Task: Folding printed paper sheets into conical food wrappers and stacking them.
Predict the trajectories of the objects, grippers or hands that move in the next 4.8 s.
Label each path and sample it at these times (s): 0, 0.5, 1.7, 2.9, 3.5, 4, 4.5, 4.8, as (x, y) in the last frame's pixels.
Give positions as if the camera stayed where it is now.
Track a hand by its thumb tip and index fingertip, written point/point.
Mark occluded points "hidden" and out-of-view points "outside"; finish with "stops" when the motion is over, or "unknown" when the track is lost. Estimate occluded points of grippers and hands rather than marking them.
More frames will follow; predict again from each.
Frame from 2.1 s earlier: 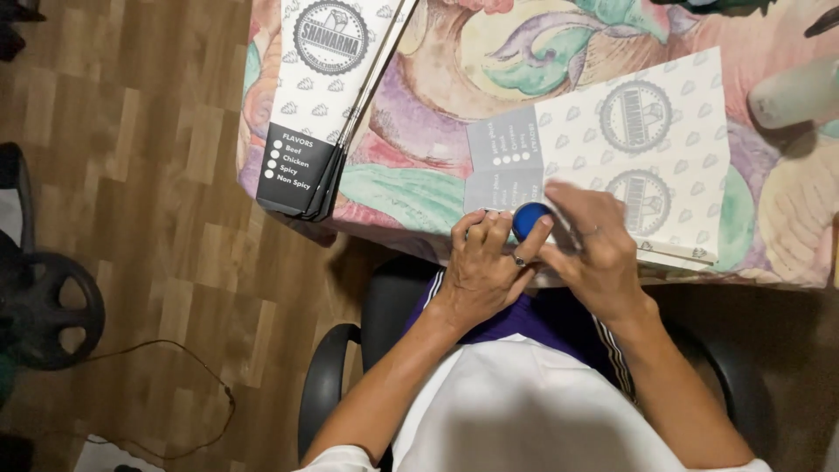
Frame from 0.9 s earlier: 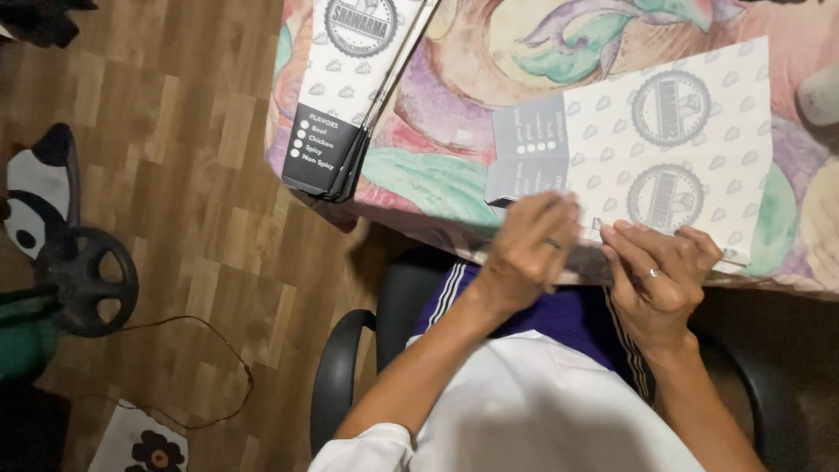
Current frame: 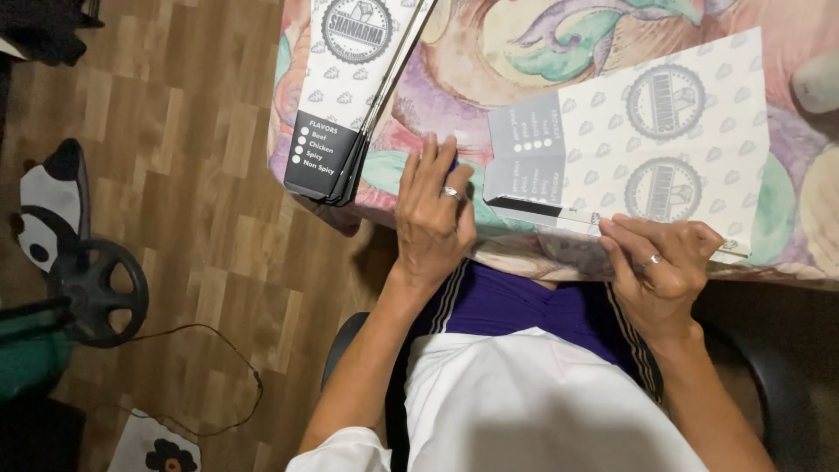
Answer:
printed shawarma wrapper sheet: (634, 151) (638, 154) (688, 75) (632, 145) (611, 152) (631, 172) stops
left hand: (457, 190)/(470, 170) (497, 194)/(494, 218) (565, 247)/(556, 231) (591, 239)/(570, 192) (591, 237)/(567, 195) (556, 220)/(549, 197) (530, 171)/(532, 166) (530, 167)/(536, 168)
right hand: (607, 226)/(606, 228) (604, 219)/(605, 219) (679, 190)/(687, 192) (620, 74)/(625, 50) (616, 169)/(616, 165) (580, 195)/(590, 201) (605, 206)/(605, 209) (658, 229)/(659, 221)

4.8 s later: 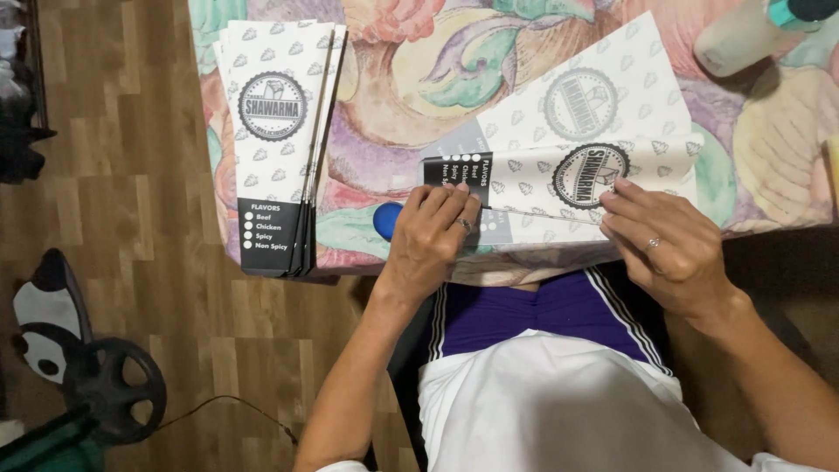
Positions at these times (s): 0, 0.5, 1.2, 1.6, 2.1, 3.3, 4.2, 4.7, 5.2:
small blue and yellow round cap: (387, 220) (387, 220) (387, 220) (387, 220) (387, 220) (393, 212) (462, 163) (555, 150) (640, 128)
printed shawarma wrapper sheet: (566, 181) (566, 179) (566, 180) (566, 181) (567, 181) (574, 178) (605, 168) (548, 177) (565, 176)
left hand: (470, 197)/(475, 197) (464, 192)/(471, 196) (483, 202)/(472, 230) (477, 198)/(499, 201) (509, 206)/(513, 215) (540, 248)/(554, 225) (547, 280)/(572, 231) (523, 241)/(575, 205) (535, 244)/(573, 207)
right hand: (608, 224)/(605, 218) (618, 231)/(615, 226) (617, 224)/(618, 221) (634, 224)/(637, 226) (661, 225)/(603, 222) (390, 235)/(373, 227) (467, 184)/(455, 164) (556, 180)/(542, 156) (634, 153)/(629, 139)

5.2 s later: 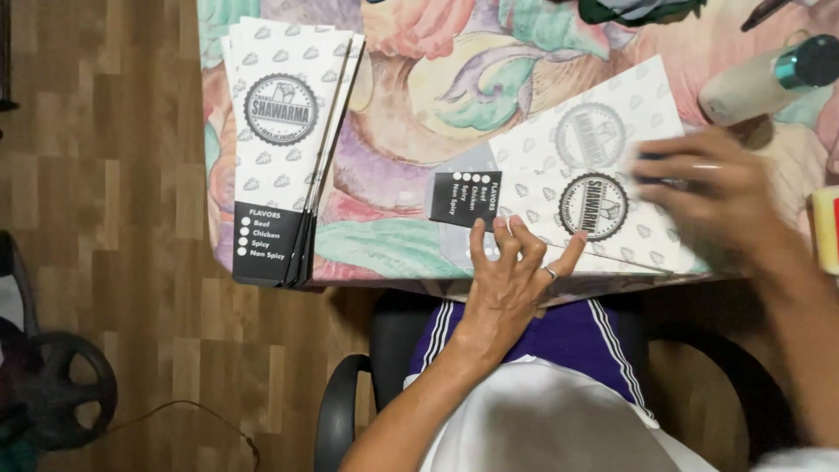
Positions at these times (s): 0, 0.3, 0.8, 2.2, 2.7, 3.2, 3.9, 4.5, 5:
small blue and yellow round cap: (650, 168) (605, 178) (623, 178) hidden hidden (721, 183) (741, 181) stops
printed shawarma wrapper sheet: (570, 206) (564, 206) (566, 206) (565, 200) (563, 197) (289, 128) (282, 125) (280, 133) (280, 133)
printed shawarma wrapper sheet: (577, 144) (577, 144) (577, 144) (577, 144) (577, 144) (577, 144) (577, 144) (585, 183) (582, 184)
left hand: (535, 269)/(579, 237) (532, 272)/(585, 235) (517, 258)/(580, 236) (513, 244)/(551, 231) (524, 243)/(528, 245) (332, 195)/(271, 167) (326, 192)/(268, 152) (550, 262)/(550, 264) (545, 258)/(545, 258)
right hand: (641, 190)/(638, 177) (592, 200)/(590, 181) (605, 206)/(606, 181) unknown

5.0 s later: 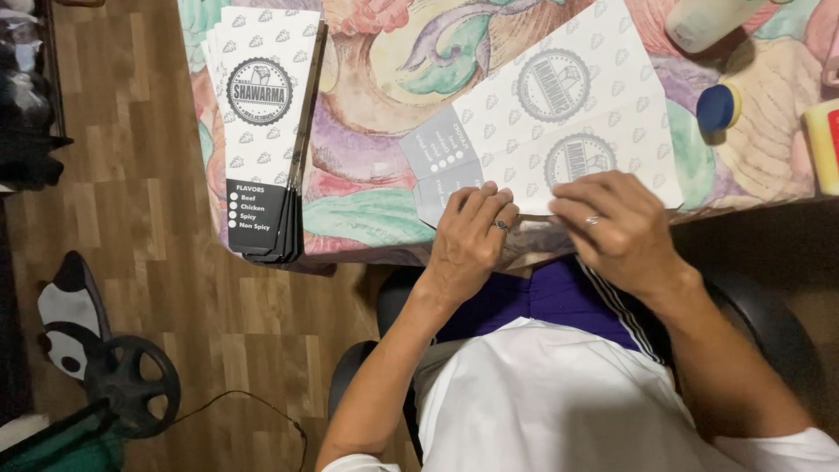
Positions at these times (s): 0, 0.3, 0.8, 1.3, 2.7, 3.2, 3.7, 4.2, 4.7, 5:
printed shawarma wrapper sheet: (548, 131) (541, 124) (527, 91) (514, 74) (518, 72) (518, 72) (528, 82) (533, 89) (553, 90) (561, 94)
left hand: (515, 208)/(516, 209) (477, 217)/(477, 213) (452, 212)/(454, 211) (431, 210)/(426, 197) (436, 196)/(433, 205) (438, 196)/(433, 205) (441, 214)/(459, 200) (461, 239)/(482, 206) (460, 233)/(513, 207) (450, 229)/(522, 203)
right hand: (555, 208)/(553, 206) (536, 206)/(532, 211) (517, 212)/(513, 212) (513, 205)/(511, 214) (511, 199)/(518, 208) (511, 195)/(519, 205) (509, 198)/(518, 200) (544, 195)/(552, 201) (554, 195)/(561, 195) (555, 194)/(568, 198)

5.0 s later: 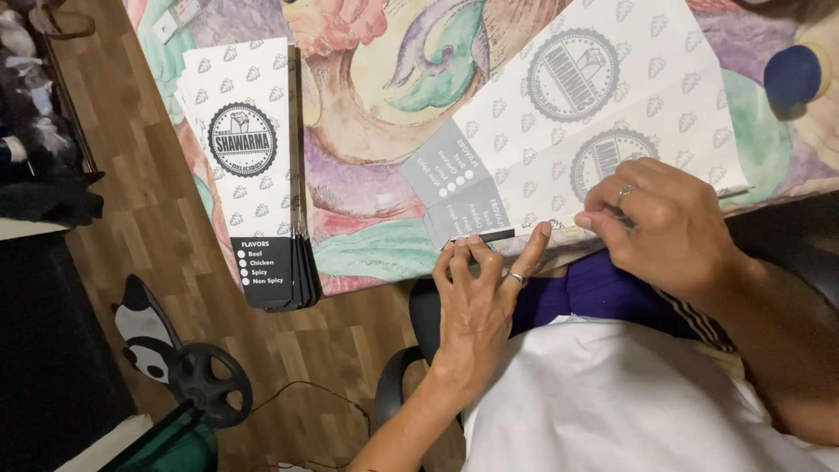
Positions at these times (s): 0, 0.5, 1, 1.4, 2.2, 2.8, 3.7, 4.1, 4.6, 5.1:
small blue and yellow round cap: (794, 76) (794, 76) (794, 76) (794, 76) (794, 76) (794, 76) (794, 76) (754, 88) (654, 215) (630, 223)
left hand: (467, 258)/(544, 230) (473, 261)/(573, 229) (474, 258)/(582, 227) (479, 257)/(587, 223) (475, 253)/(601, 229) (483, 252)/(603, 224) (477, 256)/(600, 223) (480, 257)/(601, 224) (480, 258)/(598, 224) (488, 257)/(597, 223)
right hand: (582, 206)/(598, 211) (634, 210)/(638, 213) (634, 205)/(645, 207) (628, 199)/(660, 204) (665, 206)/(678, 217) (673, 197)/(687, 210) (739, 183)/(750, 178) (767, 119)/(803, 76) (659, 235)/(658, 196) (625, 239)/(630, 206)

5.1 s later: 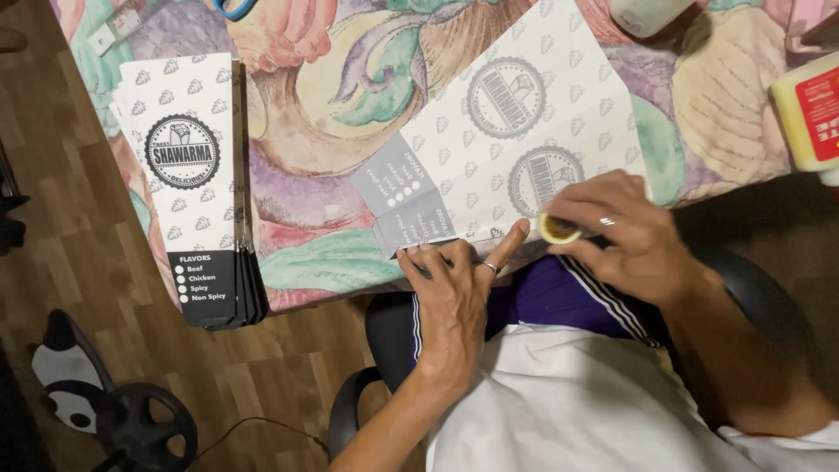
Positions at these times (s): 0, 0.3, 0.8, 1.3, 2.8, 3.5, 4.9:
small blue and yellow round cap: (560, 227) (622, 211) (542, 227) (494, 246) hidden hidden (281, 262)
printed shawarma wrapper sheet: (507, 149) (507, 151) (504, 152) (503, 153) (502, 152) (501, 154) (528, 183)
left hand: (434, 263)/(529, 226) (442, 262)/(528, 225) (446, 260)/(519, 224) (462, 269)/(466, 237) (384, 264)/(374, 258) (321, 231)/(317, 218) (464, 244)/(465, 240)
right hand: (555, 240)/(556, 210) (595, 232)/(610, 197) (540, 241)/(547, 204) (494, 254)/(487, 227) (532, 227)/(527, 230) (525, 235)/(526, 231) (529, 243)/(539, 240)

